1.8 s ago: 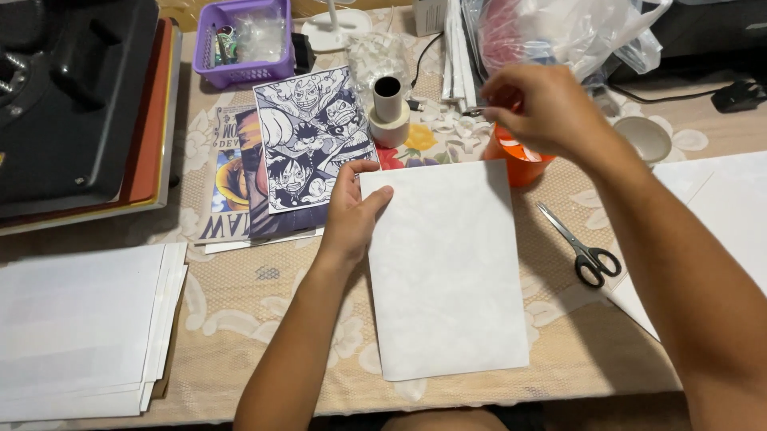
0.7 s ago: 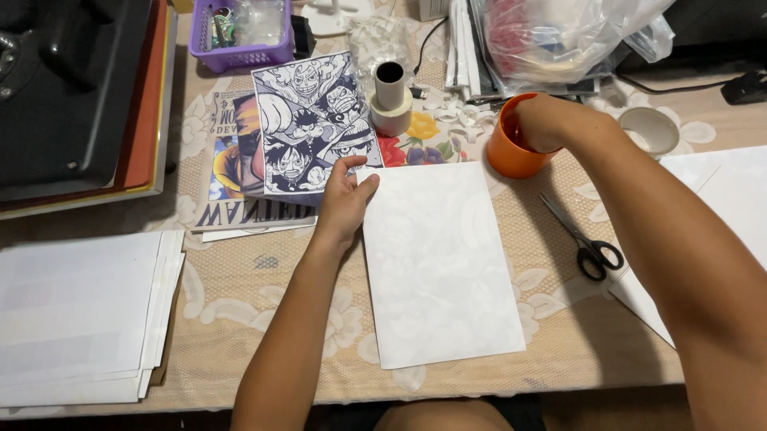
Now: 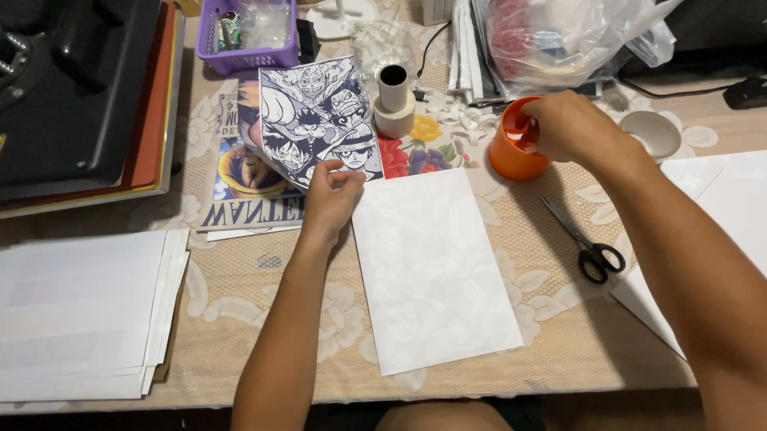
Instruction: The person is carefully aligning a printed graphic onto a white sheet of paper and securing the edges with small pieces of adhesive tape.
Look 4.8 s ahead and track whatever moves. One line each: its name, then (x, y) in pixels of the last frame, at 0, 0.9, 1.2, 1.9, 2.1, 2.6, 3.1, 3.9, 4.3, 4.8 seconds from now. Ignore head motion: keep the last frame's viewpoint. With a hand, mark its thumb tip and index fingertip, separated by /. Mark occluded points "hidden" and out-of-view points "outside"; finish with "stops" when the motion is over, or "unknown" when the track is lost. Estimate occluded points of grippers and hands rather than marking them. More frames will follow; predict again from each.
white paper sheet: (433, 271) (438, 271) (437, 273) (437, 273) (437, 273) (437, 273) (437, 273) (448, 274) (449, 276) (451, 267)
small white tape piece: hidden (516, 141) (460, 194) (449, 210) (450, 212) (450, 217) (502, 184) (516, 164) (510, 167) (515, 181)
left hand: (362, 177)/(341, 164) (372, 185)/(358, 169) (446, 217)/(447, 205) (441, 214)/(443, 212) (444, 213)/(445, 213) (447, 215)/(449, 213) (447, 199)/(445, 197) (437, 223)/(419, 188) (436, 230)/(421, 183) (442, 205)/(428, 174)
right hand: (531, 151)/(525, 124) (534, 135)/(548, 114) (478, 194)/(478, 183) (461, 208)/(461, 194) (457, 210)/(458, 199) (453, 219)/(453, 211) (514, 172)/(500, 176) (524, 162)/(490, 184) (519, 165)/(488, 186) (526, 166)/(488, 181)

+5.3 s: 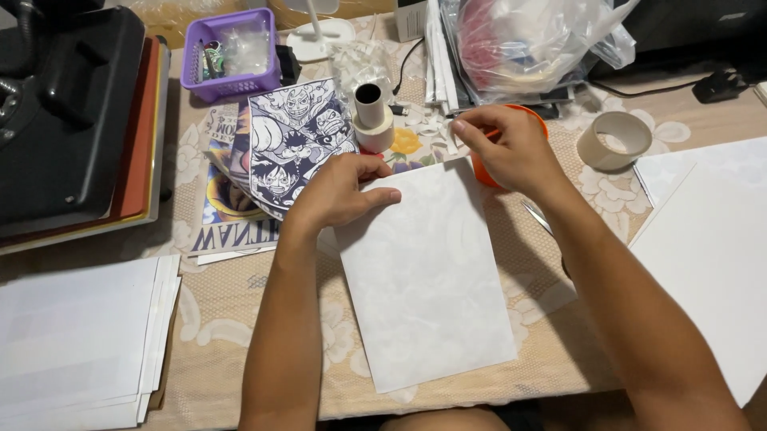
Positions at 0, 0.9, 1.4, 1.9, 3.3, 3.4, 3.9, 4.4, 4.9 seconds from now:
white paper sheet: (422, 274) (418, 274) (420, 273) (421, 273) (420, 272) (420, 274) (420, 272) (415, 272) (407, 249)
small white tape piece: (453, 132) (434, 154) (437, 153) (437, 155) (432, 162) (434, 165) (435, 168) hidden hidden
left hand: (395, 198)/(394, 184) (394, 196)/(392, 181) (395, 195)/(392, 181) (394, 195)/(391, 181) (401, 194)/(395, 176) (401, 195)/(395, 176) (400, 196)/(395, 176) (361, 195)/(370, 171) (349, 182)/(351, 160)
right hand: (453, 126)/(453, 121) (432, 153)/(427, 146) (443, 148)/(437, 145) (444, 149)/(438, 147) (436, 169)/(425, 140) (443, 181)/(429, 146) (438, 170)/(437, 141) (442, 168)/(446, 136) (481, 264)/(473, 224)

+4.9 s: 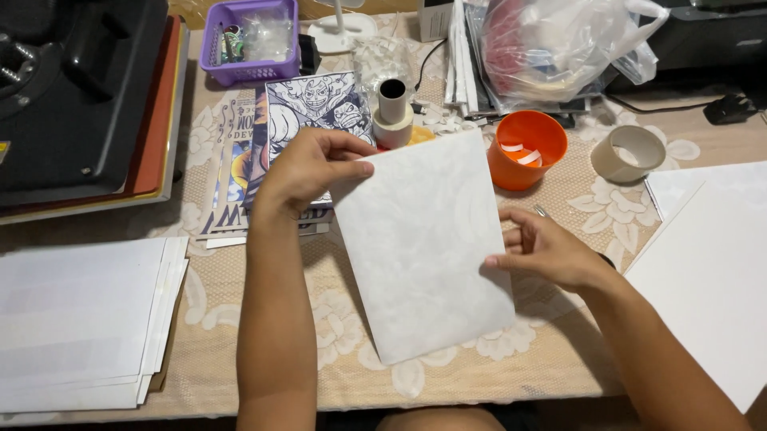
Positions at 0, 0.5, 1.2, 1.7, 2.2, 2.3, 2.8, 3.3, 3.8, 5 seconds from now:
white paper sheet: (423, 245) (451, 152) (499, 310) (466, 274) (458, 269) (460, 285) (437, 295) stops
left hand: (373, 174)/(376, 153) (329, 158)/(318, 146) (377, 276)/(376, 249) (401, 203)/(375, 168) (397, 183)/(392, 165) (393, 184)/(389, 166) (383, 211)/(380, 196) (383, 212)/(381, 195) (384, 209)/(377, 192) (386, 210)/(373, 195)
right hand: (495, 265)/(488, 225) (514, 251)/(529, 217) (509, 210)/(490, 179) (514, 192)/(519, 165) (530, 225)/(539, 193) (529, 225)/(534, 198) (526, 184)/(531, 171) (521, 153)/(520, 146) (521, 152)/(520, 148) (528, 157)/(524, 149)

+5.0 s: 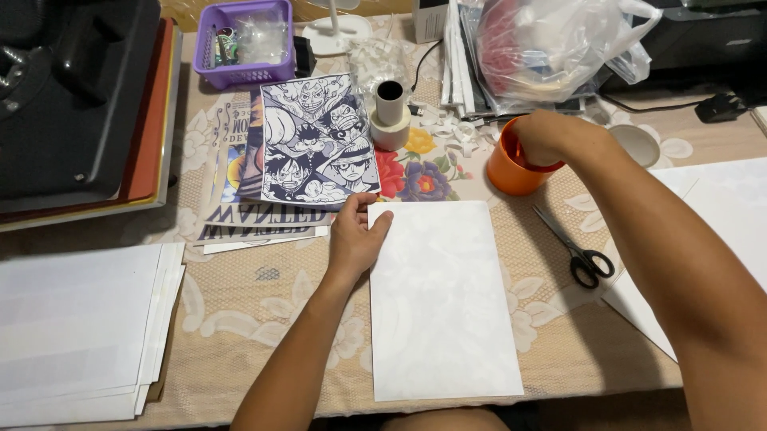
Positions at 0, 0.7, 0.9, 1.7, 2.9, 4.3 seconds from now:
small white tape piece: hidden (518, 151) (518, 155) hidden (497, 176) (444, 247)
left hand: (387, 215)/(373, 199) (386, 216)/(375, 203) (388, 218)/(376, 203) (390, 218)/(376, 202) (394, 213)/(381, 194) (441, 245)/(443, 244)
right hand: (526, 160)/(521, 151) (532, 149)/(526, 135) (530, 153)/(522, 134) (523, 154)/(518, 152) (509, 180)/(510, 164) (458, 247)/(447, 243)

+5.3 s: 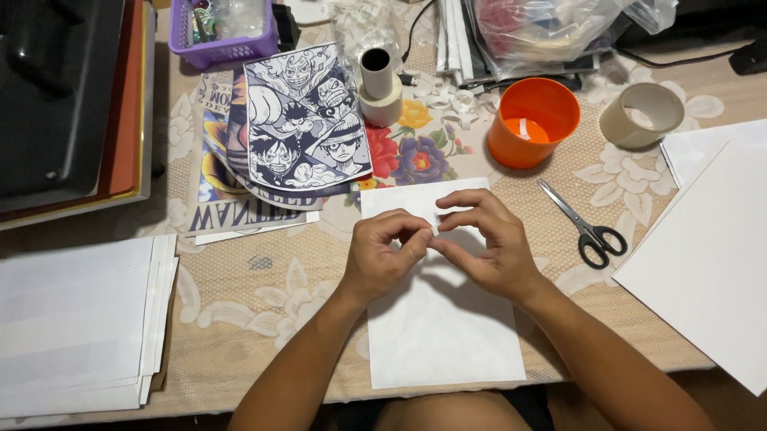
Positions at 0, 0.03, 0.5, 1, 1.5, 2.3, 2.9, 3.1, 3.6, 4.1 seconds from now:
white paper sheet: (439, 284) (439, 284) (439, 284) (439, 284) (443, 284) (442, 288) (448, 286) (446, 277) (448, 274) (463, 287)
small white tape piece: (433, 229) (433, 230) (446, 220) (500, 169) (521, 150) (520, 152) (510, 166) (526, 163) (564, 170) (495, 116)
left hand: (430, 230)/(435, 233) (431, 230)/(436, 232) (428, 224)/(430, 229) (436, 96)/(437, 102) (438, 231)/(426, 182) (433, 243)/(425, 184) (440, 242)/(434, 176) (438, 228)/(423, 181) (382, 185)/(381, 172) (398, 187)/(408, 166)
right hand: (435, 242)/(440, 228) (435, 242)/(440, 227) (462, 214)/(460, 211) (509, 169)/(488, 182) (530, 150)/(501, 167) (528, 152)/(497, 170) (522, 159)/(479, 194) (539, 157)/(483, 181) (580, 156)/(508, 176) (503, 120)/(504, 107)

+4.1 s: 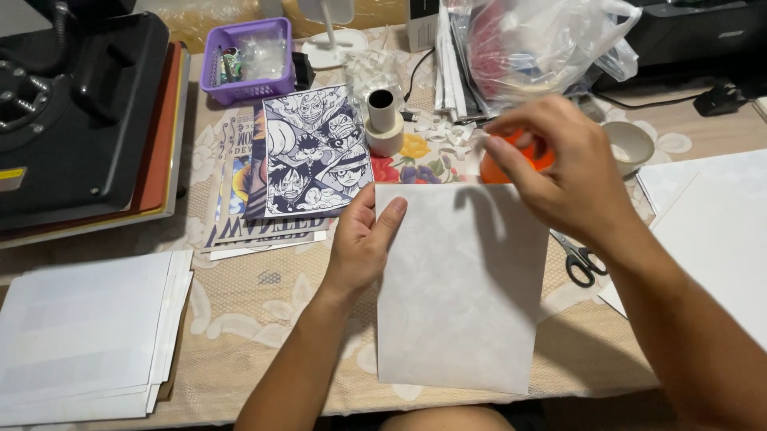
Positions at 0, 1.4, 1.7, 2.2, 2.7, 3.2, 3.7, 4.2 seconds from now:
white paper sheet: (459, 287) (456, 287) (458, 287) (458, 283) (454, 283) (456, 284) (452, 285) (429, 285)
small white tape piece: (483, 140) (415, 177) (416, 177) (417, 169) (411, 187) (413, 190) (411, 190) hidden
left hand: (402, 199)/(410, 183) (400, 195)/(396, 204) (400, 195)/(396, 202) (399, 197)/(389, 186) (401, 197)/(392, 186) (404, 197)/(392, 186) (403, 193)/(390, 182) (371, 203)/(355, 189)
right hand: (489, 143)/(490, 133) (419, 172)/(413, 173) (422, 174)/(413, 170) (413, 161)/(405, 153) (418, 188)/(394, 154) (415, 196)/(396, 162) (415, 197)/(398, 166) (527, 161)/(524, 150)

